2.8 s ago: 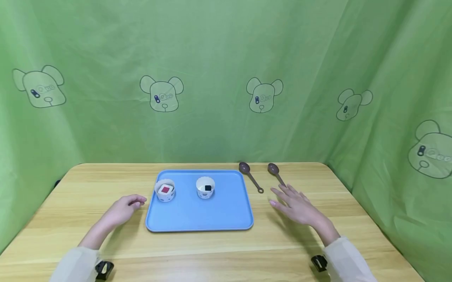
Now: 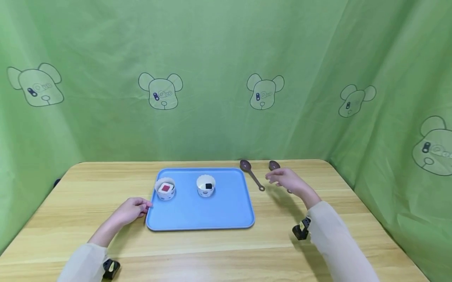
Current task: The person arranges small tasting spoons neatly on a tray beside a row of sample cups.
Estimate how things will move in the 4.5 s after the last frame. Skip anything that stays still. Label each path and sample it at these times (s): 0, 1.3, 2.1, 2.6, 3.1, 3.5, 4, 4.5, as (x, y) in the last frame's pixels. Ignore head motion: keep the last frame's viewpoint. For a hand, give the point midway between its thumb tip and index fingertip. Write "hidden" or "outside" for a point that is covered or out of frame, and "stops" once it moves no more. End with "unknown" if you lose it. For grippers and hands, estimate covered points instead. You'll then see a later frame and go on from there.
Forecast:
right hand: (278, 175) (267, 176) (266, 178) (268, 180) (269, 179) stops

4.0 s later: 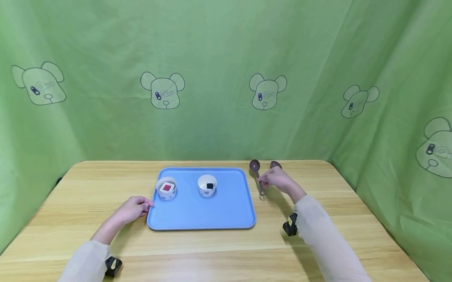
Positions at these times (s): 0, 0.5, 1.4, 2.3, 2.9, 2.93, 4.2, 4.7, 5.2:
brown tasting spoon: (258, 177) (258, 176) (256, 174) (247, 173) (242, 173) (242, 173) (236, 173) (230, 174) (223, 175)
right hand: (271, 179) (272, 177) (270, 176) (262, 176) (257, 176) (257, 176) (250, 177) (245, 177) (237, 178)

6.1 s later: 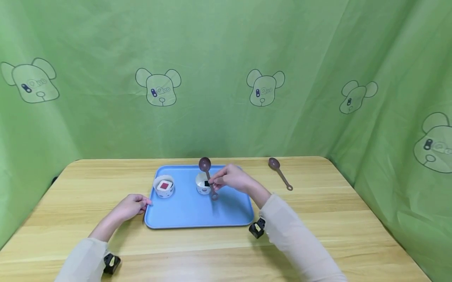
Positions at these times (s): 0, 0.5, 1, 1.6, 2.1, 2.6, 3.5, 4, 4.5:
brown tasting spoon: (209, 178) (206, 179) (203, 181) (197, 184) (196, 187) (193, 190) (184, 194) (184, 198) (183, 199)
right hand: (223, 181) (220, 183) (216, 184) (211, 186) (209, 190) (207, 192) (197, 197) (197, 200) (196, 203)

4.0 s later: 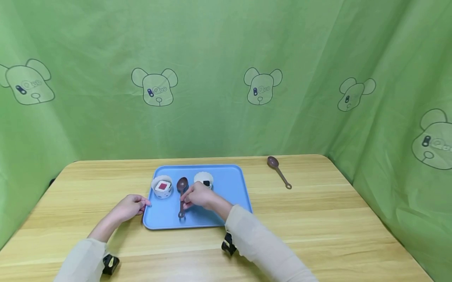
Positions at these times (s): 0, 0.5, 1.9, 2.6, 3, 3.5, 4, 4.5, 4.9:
right hand: (195, 200) (194, 203) (194, 205) (198, 201) (197, 201) (201, 192) (220, 175) (253, 165) (278, 164)

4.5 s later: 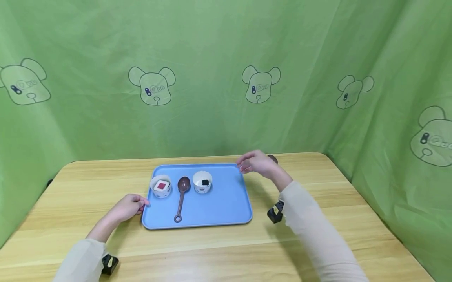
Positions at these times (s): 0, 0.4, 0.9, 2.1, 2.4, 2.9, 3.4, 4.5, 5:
brown tasting spoon: (274, 161) (274, 161) (274, 161) (277, 170) (278, 170) (278, 169) (278, 170) (280, 173) (275, 170)
right hand: (252, 164) (277, 162) (291, 167) (289, 172) (289, 173) (292, 172) (293, 175) (292, 175) (289, 173)

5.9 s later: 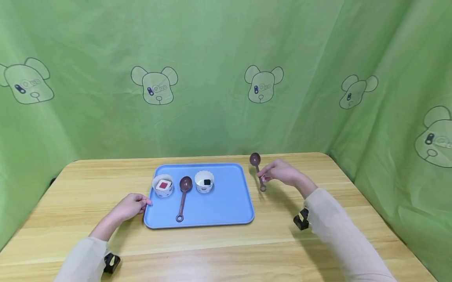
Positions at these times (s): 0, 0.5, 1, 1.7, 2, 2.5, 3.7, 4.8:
brown tasting spoon: (258, 172) (250, 173) (245, 177) (232, 186) (228, 190) (226, 194) (222, 196) (221, 194)
right hand: (273, 176) (266, 177) (259, 181) (246, 190) (242, 194) (240, 197) (236, 200) (235, 196)

